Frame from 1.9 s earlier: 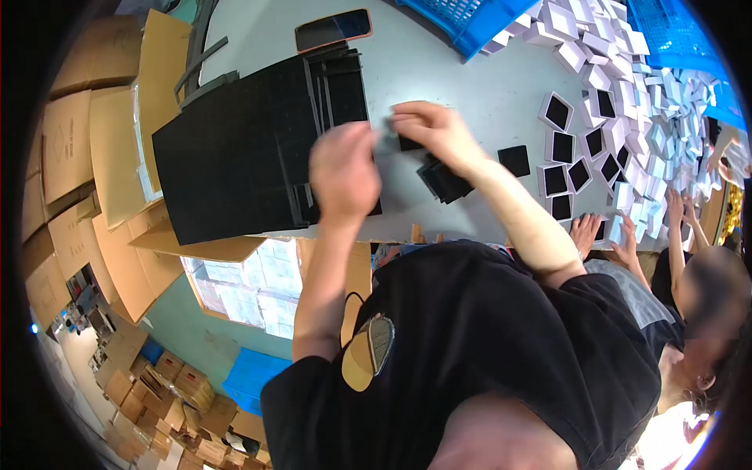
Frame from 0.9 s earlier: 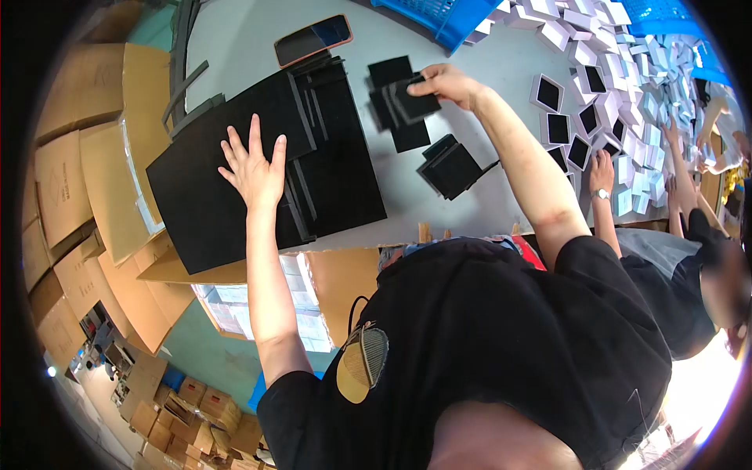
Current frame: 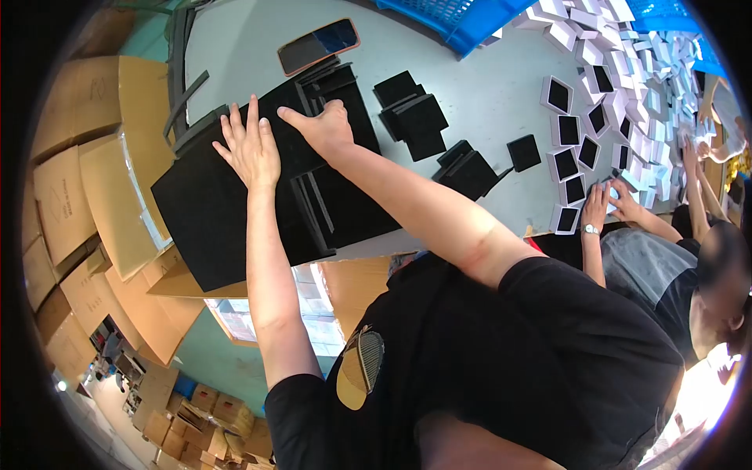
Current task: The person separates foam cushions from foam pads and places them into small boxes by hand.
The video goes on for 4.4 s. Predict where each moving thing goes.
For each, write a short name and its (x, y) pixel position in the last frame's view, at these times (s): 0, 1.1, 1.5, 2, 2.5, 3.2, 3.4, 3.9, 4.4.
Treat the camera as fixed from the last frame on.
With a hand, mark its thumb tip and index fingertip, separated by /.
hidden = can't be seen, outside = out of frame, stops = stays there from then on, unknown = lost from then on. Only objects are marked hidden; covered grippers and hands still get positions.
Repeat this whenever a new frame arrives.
large bunch of black foam cushions: (305, 117) (346, 120) (439, 122) (510, 127) (466, 106) (477, 112) (493, 100) (500, 141) (500, 141)
left hand: (264, 118)/(252, 97) (267, 117)/(257, 96) (267, 116)/(253, 94) (512, 116)/(505, 77) (464, 93)/(449, 75) (452, 69)/(447, 59) (431, 69)/(425, 51) (432, 252)/(434, 240) (525, 136)/(532, 103)
right hand: (281, 118)/(325, 111) (328, 123)/(337, 107) (433, 125)/(409, 110) (510, 125)/(499, 91) (502, 104)/(499, 88) (497, 107)/(485, 74) (515, 98)/(507, 67) (533, 106)/(527, 81) (552, 138)/(553, 121)

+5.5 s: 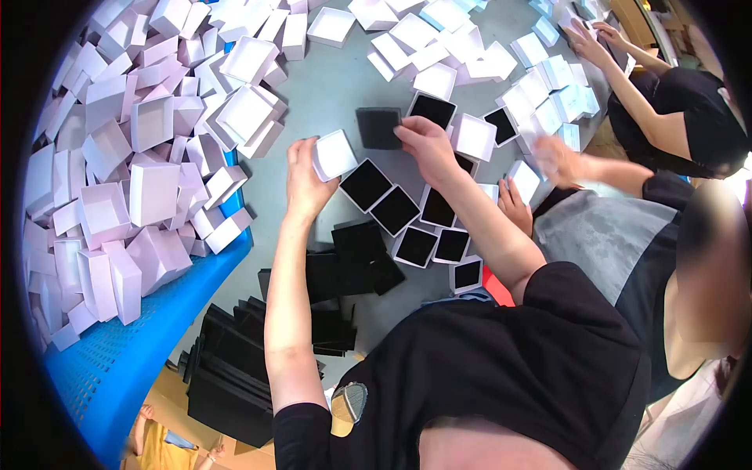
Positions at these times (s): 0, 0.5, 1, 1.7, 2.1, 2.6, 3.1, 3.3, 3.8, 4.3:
small white box: (334, 154) (346, 143) (334, 142) stops
black foam square: (378, 128) (344, 144) (334, 142) stops
small white box: hidden hidden (243, 116) (311, 201) (323, 179) (379, 115) stops
black foam square: hidden hidden (345, 249) (296, 218) (320, 179) (379, 115) stops
small white box: hidden hidden hidden hidden hidden hidden (275, 201) (306, 198) (311, 190) (309, 192)
black foam square: hidden hidden hidden hidden hidden (354, 246) (319, 181) (299, 207) (307, 192) (305, 199)
left hand: (332, 175)/(314, 136) (357, 159)/(323, 123) (261, 148)/(273, 122) (343, 211)/(297, 171) (343, 194)/(307, 153) (254, 229)/(251, 217) (254, 215)/(253, 194) (298, 198)/(295, 184) (325, 203)/(282, 175) (326, 205)/(279, 176)
right hand: (390, 127)/(389, 120) (364, 152)/(364, 153) (364, 259)/(366, 252) (334, 210)/(331, 206) (344, 196)/(335, 190) (379, 256)/(368, 249) (344, 192)/(331, 184) (330, 208)/(314, 206) (335, 201)/(327, 193) (330, 213)/(313, 210)

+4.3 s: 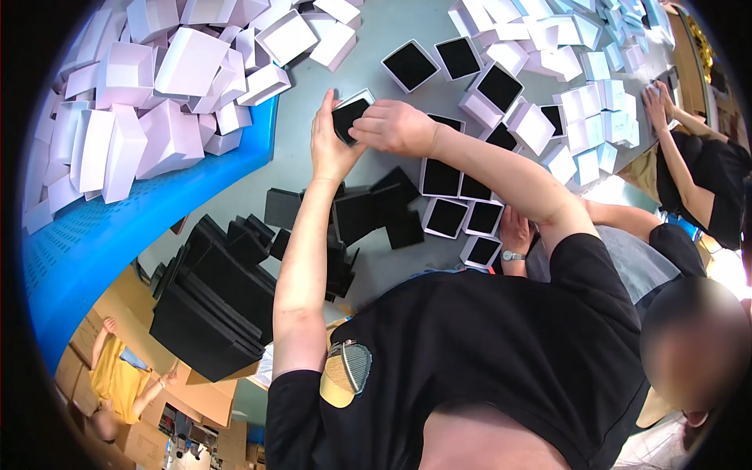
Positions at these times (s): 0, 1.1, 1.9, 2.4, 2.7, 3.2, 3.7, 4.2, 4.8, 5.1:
large bunch of black foam cushions: (363, 211) (367, 223) (374, 191) stops
small white box: (354, 116) (420, 52) stops
black foam square: (351, 120) (420, 52) stops
small white box: hidden (332, 26) (341, 145) (341, 145) (341, 145) (350, 119) (355, 135) (397, 97) (395, 89) (395, 89)
black foam square: hidden hidden (352, 196) (380, 244) (406, 113) (381, 118) (355, 137) (397, 97) (395, 89) (395, 89)
black foam square: hidden hidden (322, 150) (353, 216) (302, 174) stops
blue plastic crate of white boxes: (132, 135) (132, 135) (132, 135) (132, 135) (132, 135) (132, 135) (132, 135) (128, 136) (111, 127) (119, 138)
left hand: (365, 136)/(329, 91) (324, 62)/(345, 44) (325, 198)/(282, 138) (344, 228)/(347, 215) (322, 222)/(318, 203) (356, 127)/(348, 110) (337, 109)/(366, 141) (294, 148)/(286, 131) (245, 171)/(243, 170) (236, 158)/(238, 155)
right hand: (373, 142)/(356, 133) (395, 224)/(387, 209) (396, 160)/(377, 149) (392, 213)/(381, 202) (427, 110)/(416, 92) (406, 123)/(397, 110) (374, 153)/(378, 145) (403, 122)/(400, 113) (362, 91)/(348, 84) (356, 175)/(341, 171)

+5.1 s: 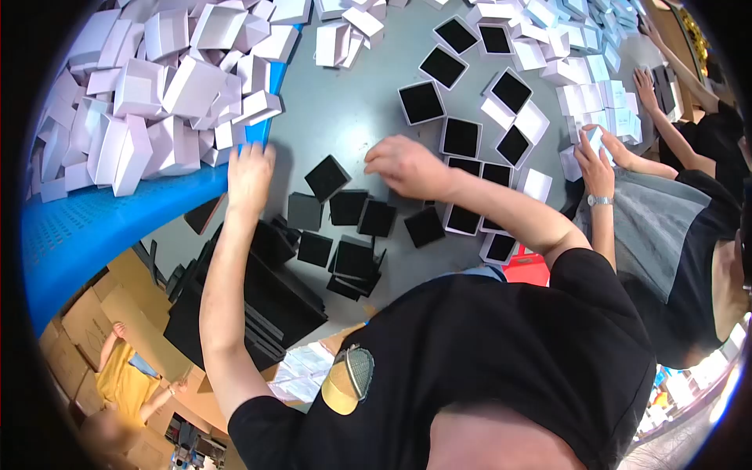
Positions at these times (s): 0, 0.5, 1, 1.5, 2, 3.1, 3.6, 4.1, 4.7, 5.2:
small white box: hidden (257, 75) (346, 124) (385, 116) (406, 99) (422, 93) stops
black foam square: (327, 177) (330, 172) (352, 108) (385, 116) (406, 99) (422, 93) stops
small white box: hidden hidden hidden hidden (308, 170) (362, 146) (376, 139) (387, 122) (390, 110) (390, 110)
black foam square: hidden hidden hidden hidden hidden (409, 144) (380, 133) (387, 122) (390, 110) (390, 110)
small white box: hidden hidden hidden (325, 110) (325, 110) (325, 110) (325, 110) (325, 110) (352, 151) (366, 145)
black foam square: hidden hidden hidden hidden hidden hidden hidden (423, 161) (358, 151) (366, 144)
left hand: (263, 159)/(265, 156) (267, 112)/(269, 104) (348, 131)/(330, 105) (382, 142)/(372, 96) (370, 145)/(380, 111) (349, 152)/(336, 135) (383, 159)/(353, 119) (373, 150)/(353, 115) (361, 165)/(339, 128) (368, 165)/(347, 124)
right hand: (383, 175)/(369, 171) (344, 178)/(336, 173) (377, 123)/(368, 110) (401, 132)/(395, 124) (416, 121)/(409, 112) (423, 154)/(415, 137) (409, 150)/(401, 138) (412, 151)/(417, 140) (386, 164)/(375, 155) (383, 158)/(379, 151)

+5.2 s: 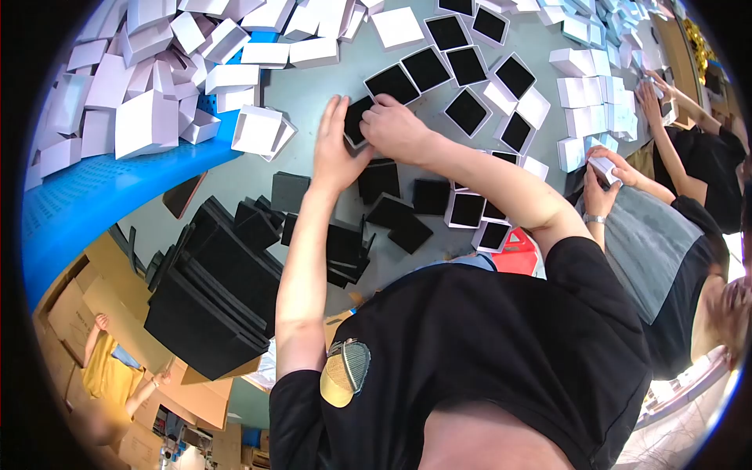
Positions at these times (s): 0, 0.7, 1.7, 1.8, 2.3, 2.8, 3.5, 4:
small white box: (360, 122) (351, 108) stops
black foam square: (360, 121) (351, 108) stops
small white box: (256, 129) (295, 155) (400, 150) (404, 151) (406, 131) (420, 117) stops
black foam square: (389, 213) (386, 215) (422, 156) (406, 151) (406, 132) (420, 117) stops
small white box: (280, 137) (280, 137) (280, 137) (280, 137) (280, 137) (270, 145) (315, 180) (347, 180)
black foam square: hidden hidden hidden hidden hidden (364, 186) (313, 181) (347, 180)
left hand: (361, 144)/(342, 99) (299, 177)/(274, 145) (397, 171)/(383, 119) (402, 171)/(381, 118) (392, 161)/(381, 121) (282, 159)/(259, 144) (333, 183)/(299, 138) (248, 121)/(243, 106)
right hand: (377, 137)/(373, 130) (394, 220)/(395, 216) (447, 183)/(444, 172) (435, 175)/(432, 166) (415, 159)/(408, 149) (366, 190)/(368, 185) (346, 179)/(341, 172) (390, 203)/(387, 183)

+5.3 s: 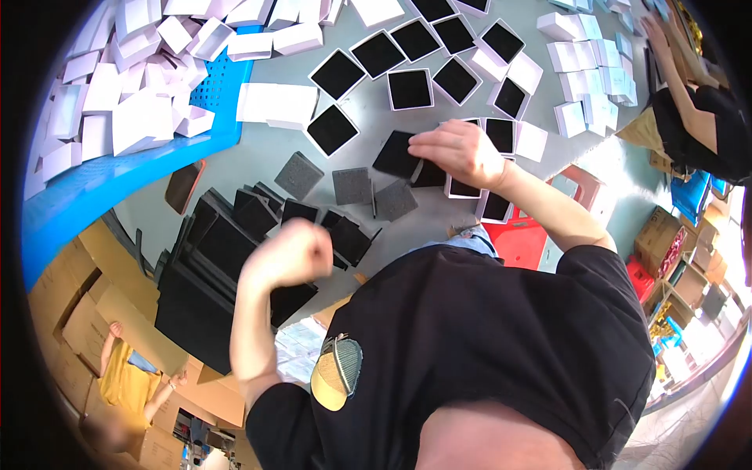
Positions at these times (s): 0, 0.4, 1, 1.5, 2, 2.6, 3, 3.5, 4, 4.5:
small white box: (293, 106) (293, 106) (316, 106) (308, 106) (307, 105) (307, 105) (307, 105) (307, 105) (307, 105) hidden
black foam square: (398, 155) (376, 132) (364, 85) (306, 105) (307, 105) (307, 105) (307, 105) (307, 105) (307, 105) hidden
small white box: (256, 102) (256, 102) (256, 102) (256, 102) (255, 109) (253, 112) (253, 112) (253, 112) (259, 100) (309, 87)
black foam square: (351, 186) (351, 186) (351, 186) (351, 186) (351, 186) (362, 168) (346, 169) (283, 97) (256, 100) (310, 87)
left hand: (322, 269)/(324, 265) (302, 194)/(297, 176) (315, 132)/(306, 97) (326, 127)/(285, 87) (267, 135)/(265, 105) (327, 182)/(315, 166) (314, 176)/(325, 183) (299, 274)/(291, 235) (260, 129)/(241, 110) (281, 133)/(277, 108)
right hand: (432, 162)/(416, 151) (404, 132)/(396, 126) (397, 106)/(388, 93) (333, 123)/(338, 117) (347, 155)/(338, 148) (354, 158)/(357, 148) (361, 154)/(361, 142) (292, 109)/(291, 96) (257, 116)/(258, 113) (339, 113)/(314, 101)

